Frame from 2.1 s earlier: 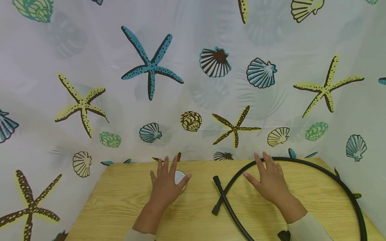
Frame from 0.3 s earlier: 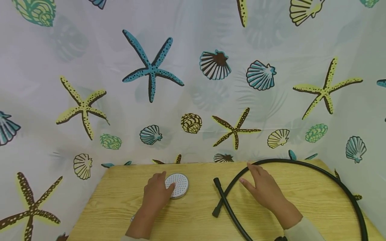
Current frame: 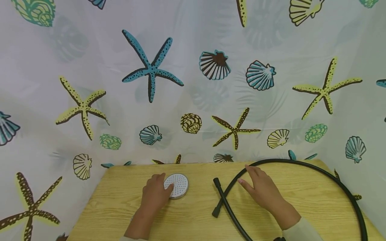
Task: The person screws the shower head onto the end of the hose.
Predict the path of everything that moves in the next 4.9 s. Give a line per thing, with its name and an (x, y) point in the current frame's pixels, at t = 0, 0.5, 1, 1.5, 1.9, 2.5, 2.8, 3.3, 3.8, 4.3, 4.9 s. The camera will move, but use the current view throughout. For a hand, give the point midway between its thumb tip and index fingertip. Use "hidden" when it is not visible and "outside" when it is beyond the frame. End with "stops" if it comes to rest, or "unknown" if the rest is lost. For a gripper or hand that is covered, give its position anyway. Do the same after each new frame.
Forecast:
left hand: (161, 173) (161, 174) (159, 176) (158, 178) (157, 179) (157, 181) (157, 181) (157, 183) (157, 184) stops
right hand: (227, 167) (226, 168) (224, 170) (221, 171) (219, 172) (218, 175) (217, 175) (216, 178) (214, 181) (212, 181) (210, 182)

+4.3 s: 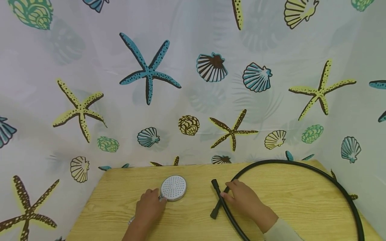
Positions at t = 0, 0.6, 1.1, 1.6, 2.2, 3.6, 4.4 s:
left hand: (155, 187) (155, 189) (155, 189) (155, 190) (154, 194) (153, 197) (157, 196)

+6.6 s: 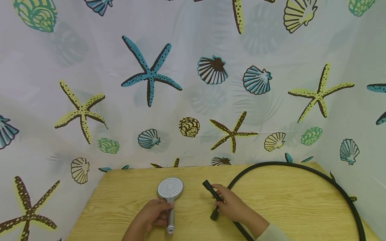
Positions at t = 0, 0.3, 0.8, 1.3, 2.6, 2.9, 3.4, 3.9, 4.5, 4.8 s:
chrome shower head: (170, 193) (171, 193) (171, 192) (171, 189) (164, 180) (163, 180) (161, 177) (157, 176) (156, 174) (154, 174)
left hand: (165, 196) (165, 196) (167, 196) (166, 194) (165, 185) (166, 184) (165, 182) (164, 180) stops
right hand: (201, 186) (201, 185) (203, 184) (202, 183) (199, 182) (198, 182) (196, 184) (195, 186) (192, 189) (192, 191)

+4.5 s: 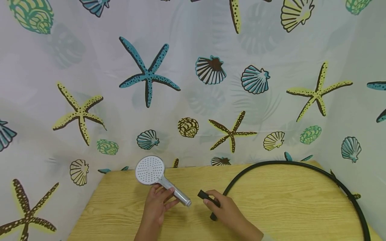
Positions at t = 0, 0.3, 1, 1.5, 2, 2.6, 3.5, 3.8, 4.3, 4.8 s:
right hand: (192, 190) (191, 191) (189, 195) stops

